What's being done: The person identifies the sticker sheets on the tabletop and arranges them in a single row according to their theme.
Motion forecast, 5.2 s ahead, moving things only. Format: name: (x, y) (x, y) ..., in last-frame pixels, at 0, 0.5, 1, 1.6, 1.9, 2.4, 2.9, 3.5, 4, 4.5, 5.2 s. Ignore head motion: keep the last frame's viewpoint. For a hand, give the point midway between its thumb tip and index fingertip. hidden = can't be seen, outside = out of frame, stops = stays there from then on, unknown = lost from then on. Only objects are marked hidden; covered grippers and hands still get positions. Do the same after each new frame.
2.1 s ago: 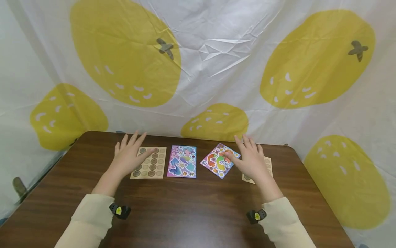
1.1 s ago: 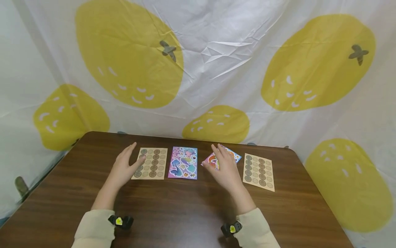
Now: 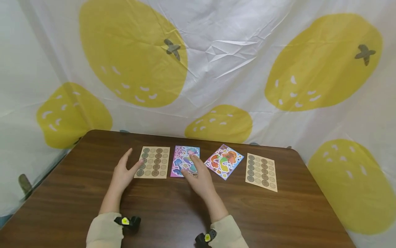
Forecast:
left hand: (142, 152) (141, 155) (141, 156) (146, 158) (148, 158) (148, 158) (147, 157) (147, 159) (147, 159) (146, 160) (142, 163)
right hand: (189, 159) (181, 164) (172, 168) (168, 170) (168, 169) (169, 168) stops

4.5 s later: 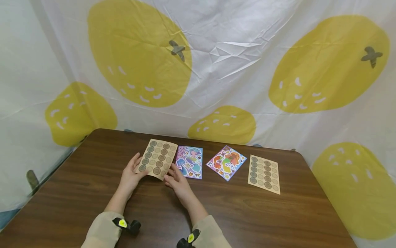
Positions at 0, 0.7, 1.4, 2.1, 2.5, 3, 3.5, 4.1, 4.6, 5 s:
tan sheet of round stickers: (158, 158) (154, 163) (152, 173) (152, 181) (152, 186) (147, 192) (146, 196) (142, 203) (142, 206) (141, 206)
left hand: (149, 159) (145, 162) (141, 169) (144, 174) (144, 177) (140, 182) (139, 185) (135, 191) stops
right hand: (173, 167) (174, 169) (173, 173) (172, 180) (172, 183) (169, 187) (167, 192) (164, 198) stops

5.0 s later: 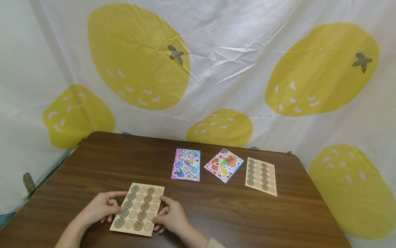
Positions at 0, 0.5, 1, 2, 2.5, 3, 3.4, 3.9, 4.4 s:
left hand: (133, 196) (136, 196) (135, 196) (135, 195) (134, 192) (137, 186) (144, 182) (156, 180) (168, 178)
right hand: (160, 203) (161, 204) (160, 204) (160, 201) (162, 199) (169, 195) (175, 193) (184, 190) (196, 185)

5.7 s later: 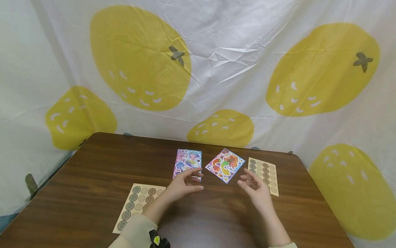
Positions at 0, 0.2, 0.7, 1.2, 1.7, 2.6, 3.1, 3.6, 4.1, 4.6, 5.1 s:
left hand: (205, 175) (210, 173) (219, 172) (230, 172) (238, 172) (246, 174) stops
right hand: (241, 172) (248, 171) (262, 169) (271, 168) (274, 170) (277, 173) (276, 174) (275, 174) (274, 175) (274, 174) (271, 174)

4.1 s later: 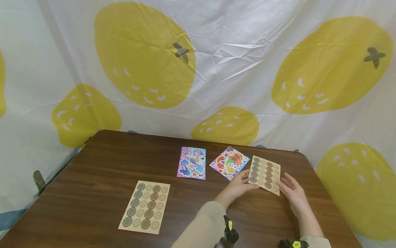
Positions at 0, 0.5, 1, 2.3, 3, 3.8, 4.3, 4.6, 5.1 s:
left hand: (253, 174) (253, 174) (253, 174) (254, 174) (252, 172) (251, 171) (249, 170) (248, 170) (244, 166)
right hand: (279, 174) (279, 173) (276, 173) (273, 174) (273, 171) (274, 170) (274, 171) (273, 170) (271, 168)

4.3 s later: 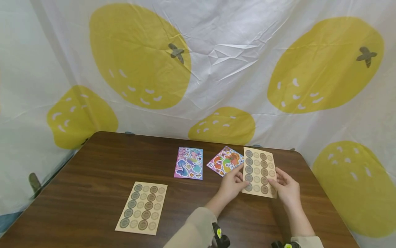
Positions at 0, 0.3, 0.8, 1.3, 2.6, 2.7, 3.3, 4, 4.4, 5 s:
tan sheet of round stickers: (259, 172) (258, 172) (255, 171) (249, 172) (231, 178) (229, 178) (218, 185) (208, 193) (202, 196) (194, 202)
left hand: (246, 170) (244, 169) (240, 165) (234, 164) (216, 166) (214, 166) (204, 172) (195, 179) (190, 182) (183, 188)
right hand: (270, 170) (269, 169) (267, 167) (261, 167) (247, 170) (246, 171) (235, 176) (226, 182) (220, 185) (212, 190)

